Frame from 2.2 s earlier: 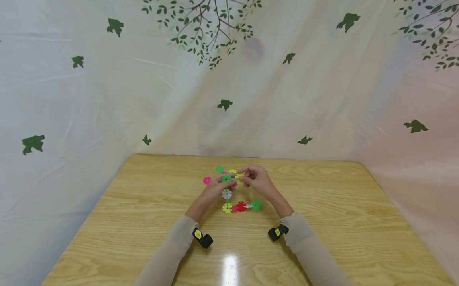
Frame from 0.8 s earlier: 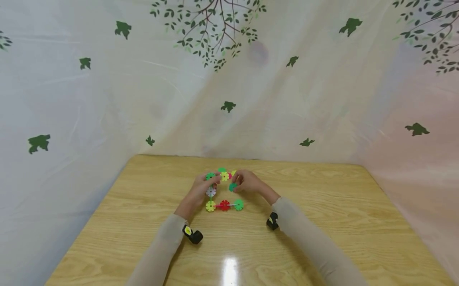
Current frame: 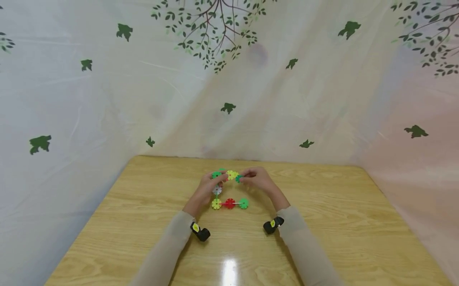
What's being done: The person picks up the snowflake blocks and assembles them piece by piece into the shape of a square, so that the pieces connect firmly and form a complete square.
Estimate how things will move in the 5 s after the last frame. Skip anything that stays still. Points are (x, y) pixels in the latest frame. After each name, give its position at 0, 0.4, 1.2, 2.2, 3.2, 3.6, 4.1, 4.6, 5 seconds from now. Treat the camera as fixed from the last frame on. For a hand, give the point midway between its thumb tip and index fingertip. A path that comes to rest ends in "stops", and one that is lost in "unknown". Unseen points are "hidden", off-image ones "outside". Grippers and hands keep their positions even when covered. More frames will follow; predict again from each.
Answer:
multicolored snowflake block assembly: (217, 191) (219, 191) (218, 193) (217, 194) (218, 195) (219, 198) (219, 202) (218, 204) (217, 205)
left hand: (228, 174) (231, 176) (230, 177) (230, 176) (232, 178) (232, 180) (231, 183) (233, 183) (234, 185)
right hand: (240, 178) (242, 174) (239, 176) (238, 178) (239, 180) (238, 180) (236, 182) (241, 170) (240, 169)

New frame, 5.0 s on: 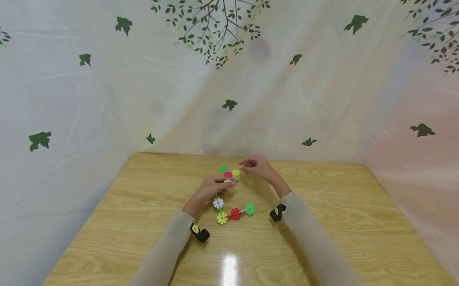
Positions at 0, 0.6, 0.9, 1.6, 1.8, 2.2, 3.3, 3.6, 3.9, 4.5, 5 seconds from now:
right hand: (241, 167) (236, 172) (236, 173) (239, 176) (240, 177) (240, 178) (242, 169) (242, 169) (241, 170) stops

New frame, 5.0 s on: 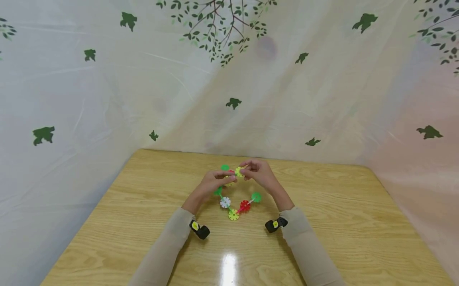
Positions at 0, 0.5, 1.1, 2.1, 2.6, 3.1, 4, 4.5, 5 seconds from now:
multicolored snowflake block assembly: (225, 203) (225, 204) (226, 205) (229, 213) (232, 217) (232, 218) (232, 217) (239, 214) (246, 206)
yellow snowflake block: (239, 172) (238, 173) (238, 174) (234, 182) (234, 184) (234, 184) (234, 185) (233, 182) (232, 178)
pink snowflake block: (232, 172) (232, 172) (232, 172) (232, 172) (232, 172) (230, 173) (239, 175) stops
left hand: (236, 177) (236, 178) (237, 179) (233, 184) (234, 189) (233, 189) (234, 187) (233, 185) (233, 180)
right hand: (241, 169) (241, 170) (240, 171) (238, 170) (235, 168) (231, 173) (240, 175) stops

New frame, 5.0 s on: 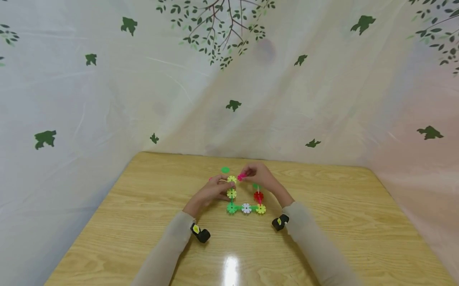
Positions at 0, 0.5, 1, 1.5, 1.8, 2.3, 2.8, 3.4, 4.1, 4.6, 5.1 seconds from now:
pink snowflake block: (242, 177) (241, 178) (240, 179) (240, 180) (239, 180) (239, 180) (240, 182) (240, 181) (240, 183) (239, 187) (238, 187)
right hand: (242, 178) (242, 179) (241, 181) (241, 181) (239, 181) (240, 181) (242, 184) (241, 182) (240, 183) (238, 169) (230, 167)

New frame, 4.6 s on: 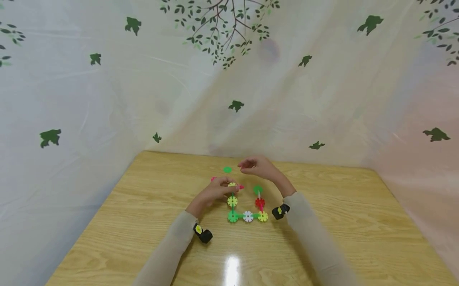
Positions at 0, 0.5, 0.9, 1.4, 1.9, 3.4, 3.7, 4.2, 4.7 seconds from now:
light green snowflake block: (227, 169) (227, 169) (227, 170) (232, 174) (239, 177) (248, 176) (246, 179) stops
right hand: (240, 169) (232, 168) (228, 169) (233, 174) (241, 177) (246, 174) (246, 177) stops

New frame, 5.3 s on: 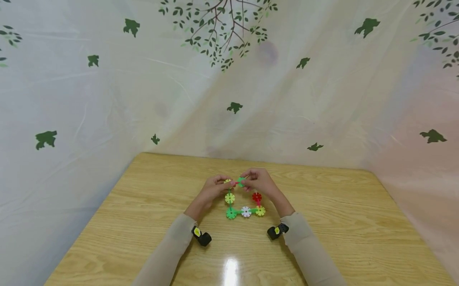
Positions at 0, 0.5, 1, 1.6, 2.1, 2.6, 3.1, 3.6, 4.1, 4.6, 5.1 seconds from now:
multicolored snowflake block assembly: (246, 212) (246, 211) (245, 211) (237, 216) (235, 220) (235, 221) (235, 221) (236, 218) (239, 213) (242, 210) (243, 208)
yellow snowflake block: (228, 183) (228, 182) (227, 182) (220, 188) (217, 191) (218, 192) (219, 192) (220, 190) (223, 187) stops
pink snowflake block: (235, 184) (236, 184) (234, 183) (227, 188) (225, 192) (225, 193) (226, 193) (227, 190) (230, 185) stops
light green snowflake block: (241, 183) (241, 183) (240, 181) (234, 187) (231, 192) (232, 194) (233, 193) (235, 190) (237, 185) stops
pink snowflake block: (212, 181) (212, 181) (212, 181) (212, 181) (212, 181) (214, 182) (222, 183) (233, 182) (240, 178) (242, 175) (245, 178)
left hand: (234, 182) (234, 182) (234, 181) (226, 186) (224, 190) (225, 192) (226, 191) (227, 188) (230, 183) stops
right hand: (242, 180) (242, 180) (240, 179) (235, 180) (225, 175) (215, 182) (222, 184) (235, 181) (240, 178) (242, 176) (246, 179)

